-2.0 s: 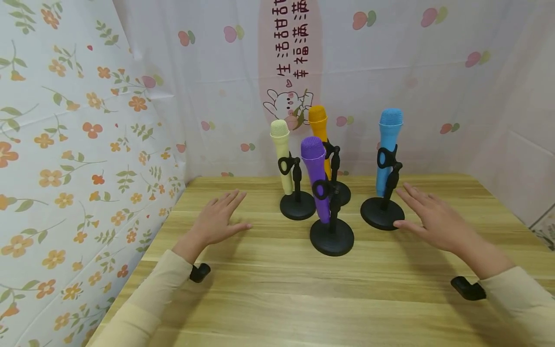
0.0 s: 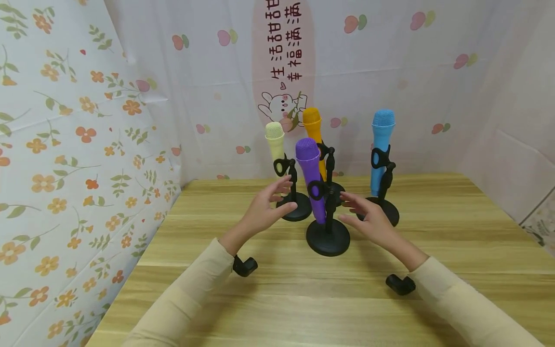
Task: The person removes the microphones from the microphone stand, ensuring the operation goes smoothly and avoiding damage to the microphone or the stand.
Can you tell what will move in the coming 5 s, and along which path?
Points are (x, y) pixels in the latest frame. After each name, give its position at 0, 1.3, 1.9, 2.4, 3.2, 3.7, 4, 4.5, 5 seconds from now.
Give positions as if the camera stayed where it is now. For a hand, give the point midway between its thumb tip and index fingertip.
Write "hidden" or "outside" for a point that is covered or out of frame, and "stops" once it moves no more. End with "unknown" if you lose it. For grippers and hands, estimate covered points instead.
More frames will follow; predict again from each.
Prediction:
left hand: (297, 189) (310, 165) (314, 165) stops
right hand: (344, 204) (335, 201) stops

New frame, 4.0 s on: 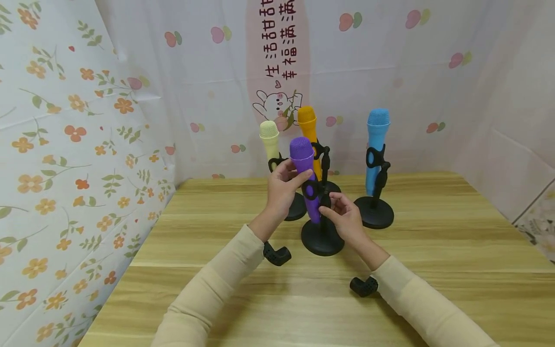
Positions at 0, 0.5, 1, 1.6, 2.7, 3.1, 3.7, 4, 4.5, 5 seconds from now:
purple microphone: (309, 181) (309, 180) (309, 178) (308, 175) (307, 167) (305, 164) (303, 160) (302, 159) (300, 156) (297, 155)
left hand: (309, 165) (310, 163) (310, 161) (309, 156) (307, 147) (305, 145) (301, 140) (300, 138) (296, 135) (291, 133)

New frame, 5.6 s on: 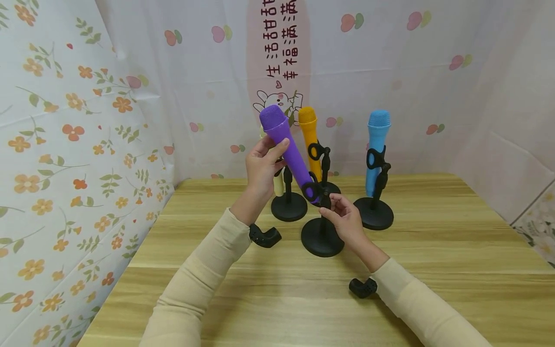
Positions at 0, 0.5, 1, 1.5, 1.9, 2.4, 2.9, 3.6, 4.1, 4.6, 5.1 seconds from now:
purple microphone: (294, 156) (289, 158) (288, 158) (285, 156) (282, 155) (276, 155) (270, 155) (255, 155) (251, 164) (251, 174) (245, 182)
left hand: (287, 135) (280, 137) (277, 137) (275, 136) (271, 136) (263, 136) (254, 137) (241, 136) (241, 143) (241, 152) (237, 159)

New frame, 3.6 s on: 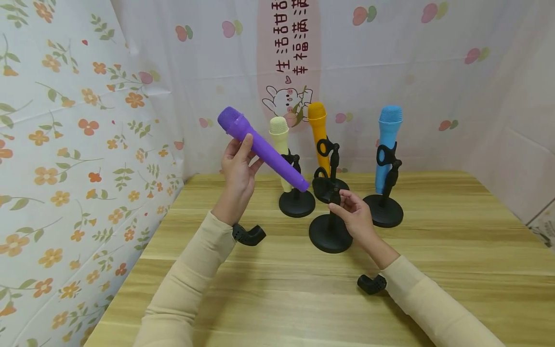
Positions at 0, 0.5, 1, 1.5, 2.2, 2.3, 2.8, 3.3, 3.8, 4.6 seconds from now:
purple microphone: (265, 150) (261, 160) (260, 169) (254, 177) (247, 190) (246, 193) (239, 209) (228, 221) (219, 229) (205, 244)
black microphone stand: (331, 218) (331, 218) (331, 218) (331, 218) (331, 218) (331, 218) (332, 219) (330, 218) (317, 212) (289, 206)
left hand: (251, 132) (250, 139) (251, 148) (246, 155) (244, 167) (243, 170) (240, 184) (231, 196) (221, 202) (212, 217)
right hand: (337, 199) (337, 198) (337, 198) (338, 199) (336, 200) (336, 200) (336, 200) (335, 199) (322, 194) (290, 186)

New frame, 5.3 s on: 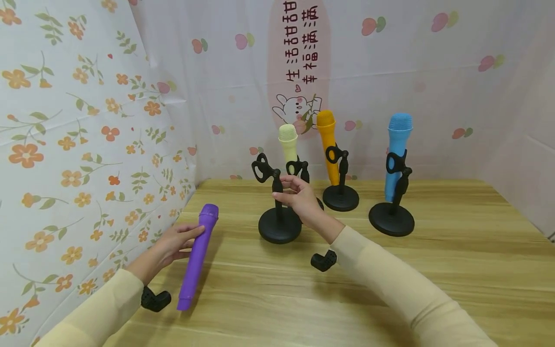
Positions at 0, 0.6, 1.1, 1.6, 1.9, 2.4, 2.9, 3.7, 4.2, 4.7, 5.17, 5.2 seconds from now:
purple microphone: (199, 255) (194, 263) (184, 270) (179, 275) (180, 275) (177, 275) (179, 273) (176, 273) (180, 272) (180, 273) (183, 281) (183, 281)
black microphone stand: (279, 207) (267, 205) (260, 200) (253, 199) (252, 200) (252, 200) (253, 199) (251, 200) (252, 200) stops
left hand: (208, 229) (204, 239) (202, 244) (201, 247) (201, 249) (202, 253) (203, 253) (200, 251) (200, 249) (199, 248) stops
right hand: (278, 187) (264, 184) (257, 179) (252, 178) (252, 179) (253, 180) (254, 180) (252, 182) (252, 182) (252, 182) (257, 183) (258, 183)

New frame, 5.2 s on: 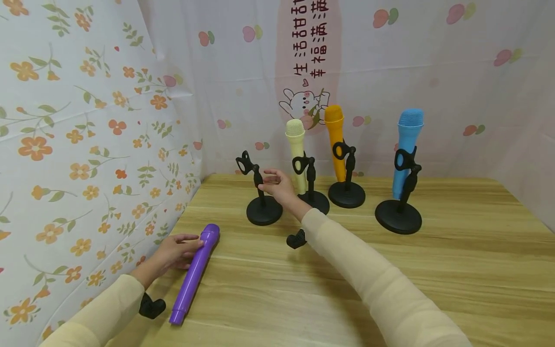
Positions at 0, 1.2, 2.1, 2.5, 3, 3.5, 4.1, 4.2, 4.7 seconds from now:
left hand: (202, 240) (207, 217) (250, 198) (266, 189) (280, 172) (290, 158) (295, 147) stops
right hand: (264, 179) (286, 187) (306, 187) (315, 186) (321, 184) (321, 179) (320, 175) (319, 174) (316, 172)

